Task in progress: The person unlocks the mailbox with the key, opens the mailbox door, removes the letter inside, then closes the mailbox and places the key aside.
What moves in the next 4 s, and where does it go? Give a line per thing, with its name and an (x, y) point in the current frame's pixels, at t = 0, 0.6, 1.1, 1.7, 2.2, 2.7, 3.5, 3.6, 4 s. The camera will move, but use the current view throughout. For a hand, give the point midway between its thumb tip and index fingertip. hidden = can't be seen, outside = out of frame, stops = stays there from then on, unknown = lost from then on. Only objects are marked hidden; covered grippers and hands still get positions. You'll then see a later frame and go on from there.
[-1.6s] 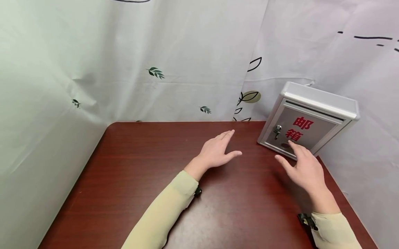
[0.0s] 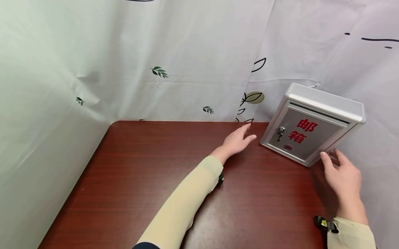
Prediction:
silver mailbox with red characters: (311, 125) (311, 125) (311, 125) (311, 125) (307, 127) (304, 126) (295, 127) (292, 127) (279, 125)
left hand: (253, 129) (261, 125) (269, 124) (270, 126) (267, 125) (265, 125) (256, 125) (253, 126) (241, 126)
right hand: (333, 151) (328, 153) (328, 150) (329, 150) (325, 154) (321, 154) (312, 155) (309, 154) (297, 144)

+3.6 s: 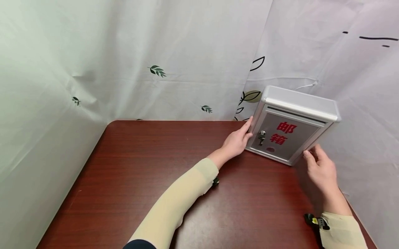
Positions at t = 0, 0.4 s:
silver mailbox with red characters: (291, 126) (278, 124)
left hand: (252, 125) (240, 125)
right hand: (307, 153) (295, 143)

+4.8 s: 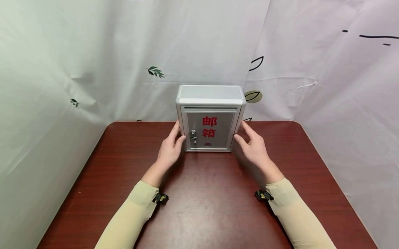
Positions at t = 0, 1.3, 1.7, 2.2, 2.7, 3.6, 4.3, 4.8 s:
right hand: (237, 127) (220, 136) (210, 138) (199, 139) (193, 138) (189, 139) stops

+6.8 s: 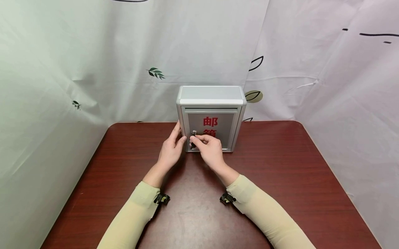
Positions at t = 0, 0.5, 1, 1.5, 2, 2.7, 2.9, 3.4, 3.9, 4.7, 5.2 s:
bunch of black-headed keys: (193, 142) (193, 143) (193, 143) (194, 145) (195, 150) (200, 157) (202, 159) (206, 163) (213, 168) (225, 172) (233, 174)
right hand: (188, 137) (187, 138) (188, 138) (188, 140) (189, 146) (194, 154) (196, 156) (201, 161) (208, 166) (221, 172) (229, 173)

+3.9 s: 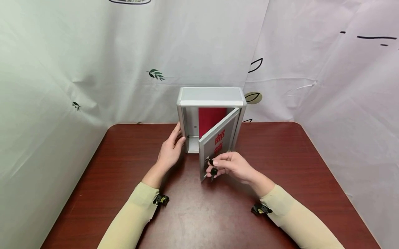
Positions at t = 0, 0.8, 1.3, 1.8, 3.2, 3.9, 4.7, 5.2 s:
bunch of black-headed keys: (213, 169) (226, 173) (233, 175) (239, 176) (249, 176) stops
left hand: (179, 129) (179, 129) (179, 129) (179, 129) (179, 131) (174, 125) (183, 129) (196, 136)
right hand: (208, 167) (221, 173) (229, 174) (235, 175) (245, 175) stops

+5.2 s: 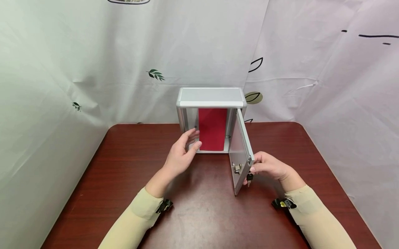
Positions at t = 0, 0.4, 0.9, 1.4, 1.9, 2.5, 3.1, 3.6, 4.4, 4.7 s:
left hand: (196, 137) (197, 136) (198, 131) (200, 127) (202, 126) (206, 127) (207, 126) (208, 128) (209, 132) (207, 134)

